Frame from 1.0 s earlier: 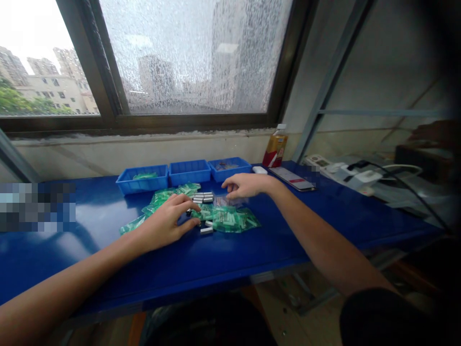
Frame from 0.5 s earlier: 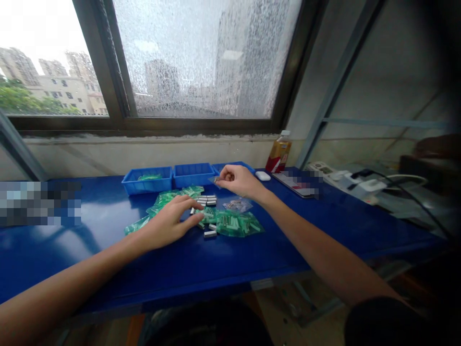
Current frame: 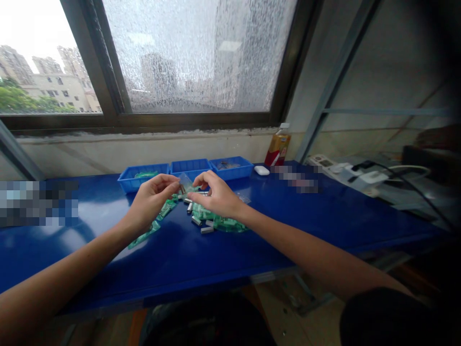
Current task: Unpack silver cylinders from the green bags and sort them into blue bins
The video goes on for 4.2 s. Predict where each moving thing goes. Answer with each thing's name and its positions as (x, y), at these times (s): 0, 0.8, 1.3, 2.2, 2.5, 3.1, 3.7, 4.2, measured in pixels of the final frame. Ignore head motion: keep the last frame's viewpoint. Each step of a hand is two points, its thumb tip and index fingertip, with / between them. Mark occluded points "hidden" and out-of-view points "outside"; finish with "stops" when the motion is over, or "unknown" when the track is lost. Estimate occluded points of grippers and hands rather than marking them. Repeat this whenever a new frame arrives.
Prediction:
small clear plastic bag: (185, 185) (191, 192) (188, 189) (182, 216) (179, 210) (176, 187) (194, 168) (233, 162)
left hand: (181, 184)/(180, 185) (187, 193)/(186, 193) (186, 191)/(188, 183) (188, 201)/(182, 207) (188, 196)/(181, 204) (173, 175)/(170, 185) (191, 202)/(197, 197) (196, 215)/(201, 210)
right hand: (189, 196)/(194, 186) (195, 189)/(190, 185) (191, 191)/(194, 194) (189, 206)/(190, 209) (189, 204)/(190, 206) (191, 196)/(193, 199) (207, 166)/(203, 168) (241, 166)/(240, 163)

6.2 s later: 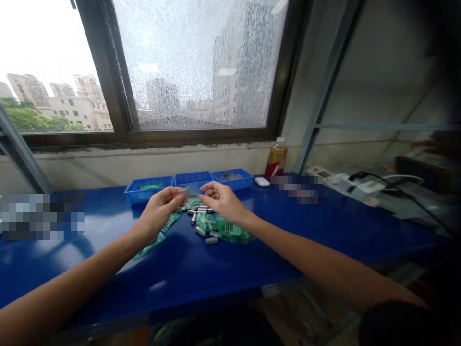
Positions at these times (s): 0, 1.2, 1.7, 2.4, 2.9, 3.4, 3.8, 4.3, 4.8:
small clear plastic bag: (192, 191) (228, 159) (229, 177) (229, 177) (229, 177) (229, 177) hidden hidden hidden
small clear plastic bag: (232, 211) (232, 211) (224, 207) (189, 194) (191, 199) (191, 200) (233, 156) (230, 178) (230, 178)
green plastic bag: (168, 206) (168, 206) (168, 206) (168, 206) (168, 206) (168, 206) (168, 206) (170, 194) (194, 193)
left hand: (187, 195)/(186, 194) (199, 221)/(200, 215) (201, 225)/(202, 220) (190, 198)/(190, 204) (190, 198)/(196, 208) (189, 199)/(191, 199) (168, 206)/(171, 197) (174, 199)/(172, 189) (188, 204)/(192, 202)
right hand: (199, 197)/(200, 193) (234, 167)/(232, 165) (230, 212)/(225, 209) (191, 214)/(188, 214) (200, 200)/(194, 203) (194, 202)/(195, 197) (238, 160)/(237, 157) (190, 206)/(191, 207) (199, 192)/(198, 192)

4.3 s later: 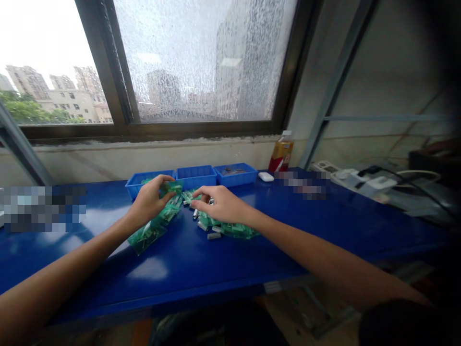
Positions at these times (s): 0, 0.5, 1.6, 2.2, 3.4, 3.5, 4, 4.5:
green plastic bag: (171, 188) (196, 187) (157, 152) (155, 180) (155, 180) (155, 180) hidden hidden
green plastic bag: (166, 215) (166, 215) (166, 215) (164, 217) (193, 191) (192, 193) (196, 199) (181, 178)
left hand: (175, 193)/(173, 183) (190, 199)/(194, 196) (157, 166)/(154, 165) (169, 207)/(165, 202) (192, 201)/(195, 200) (184, 188)/(191, 199) (181, 195)/(190, 193) (173, 180)/(173, 183)
right hand: (192, 201)/(193, 201) (202, 186)/(200, 186) (199, 194)/(195, 183) (201, 206)/(198, 198) (202, 191)/(197, 193) (200, 194)/(193, 195) (199, 185)/(195, 197) (197, 198)/(190, 194)

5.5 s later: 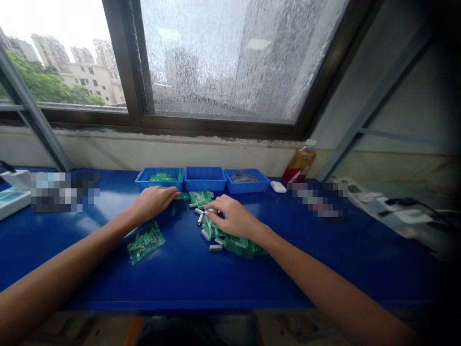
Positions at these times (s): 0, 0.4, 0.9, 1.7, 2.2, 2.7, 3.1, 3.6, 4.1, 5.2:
green plastic bag: (181, 196) (204, 200) (192, 192) (172, 175) (178, 179) (161, 179) stops
green plastic bag: (201, 199) (201, 199) (201, 199) (201, 199) (201, 199) (204, 204) (210, 200) (197, 204) (203, 198) (198, 200)
left hand: (179, 195)/(178, 196) (191, 201)/(200, 197) (186, 187)/(187, 195) (170, 173)/(169, 171) (176, 188)/(175, 184) (192, 210)/(194, 208) (198, 216)/(200, 216) (193, 195)/(194, 202) (197, 209)/(199, 211) (192, 199)/(196, 203)
right hand: (208, 213)/(205, 210) (211, 191)/(204, 206) (201, 201)/(193, 197) (204, 201)/(199, 188) (204, 205)/(201, 201) (210, 202)/(206, 188) (210, 203)/(210, 188) (207, 209)/(202, 216) (204, 198)/(199, 207) (206, 205)/(195, 197)

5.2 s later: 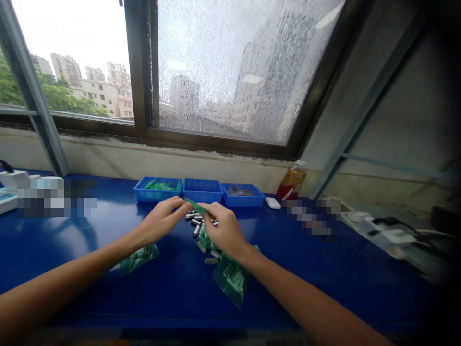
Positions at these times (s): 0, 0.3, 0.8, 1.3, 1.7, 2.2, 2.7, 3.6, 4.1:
green plastic bag: (197, 208) (176, 194) (154, 185) (161, 186) stops
green plastic bag: (139, 259) (139, 259) (139, 259) (139, 259) (178, 204) (193, 212) (197, 210) (196, 206) (193, 210)
left hand: (191, 207)/(194, 212) (175, 192)/(172, 198) (152, 178)/(151, 174) (149, 243)/(165, 227) (176, 209)/(174, 205) (193, 215)/(196, 226) (190, 216)/(191, 213) (186, 205)/(184, 209) (189, 203)/(192, 218)
right hand: (203, 215)/(193, 207) (195, 228)/(186, 212) (188, 234)/(186, 218) (188, 240)/(185, 225) (188, 231)/(184, 227) (203, 214)/(194, 211) (204, 206)/(199, 215) (202, 220)/(194, 207) (205, 216)/(196, 210)

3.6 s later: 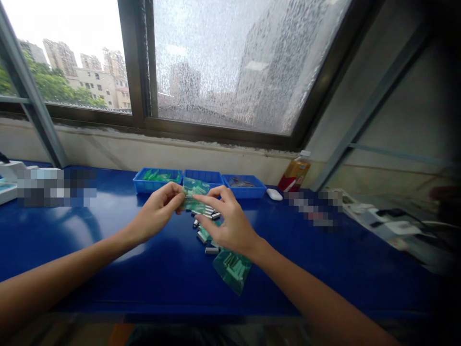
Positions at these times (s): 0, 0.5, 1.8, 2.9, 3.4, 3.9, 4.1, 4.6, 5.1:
green plastic bag: (195, 195) (192, 200) (153, 177) (159, 178) stops
green plastic bag: (232, 269) (232, 269) (232, 269) (195, 212) (200, 205) (194, 191) (205, 205) (198, 204) (134, 164)
left hand: (186, 195)/(184, 199) (189, 194)/(192, 209) (149, 174)/(142, 180) (195, 201)/(192, 211) (198, 221)/(199, 213) (188, 200)/(188, 203) (187, 212)/(197, 210) (190, 195)/(202, 211) (137, 160)/(129, 152)
right hand: (202, 210)/(194, 197) (205, 206)/(196, 201) (222, 259)/(202, 226) (202, 221)/(198, 219) (206, 209)/(205, 218) (207, 213)/(197, 203) (209, 204)/(202, 212) (212, 207)/(199, 202) (208, 205)/(204, 206)

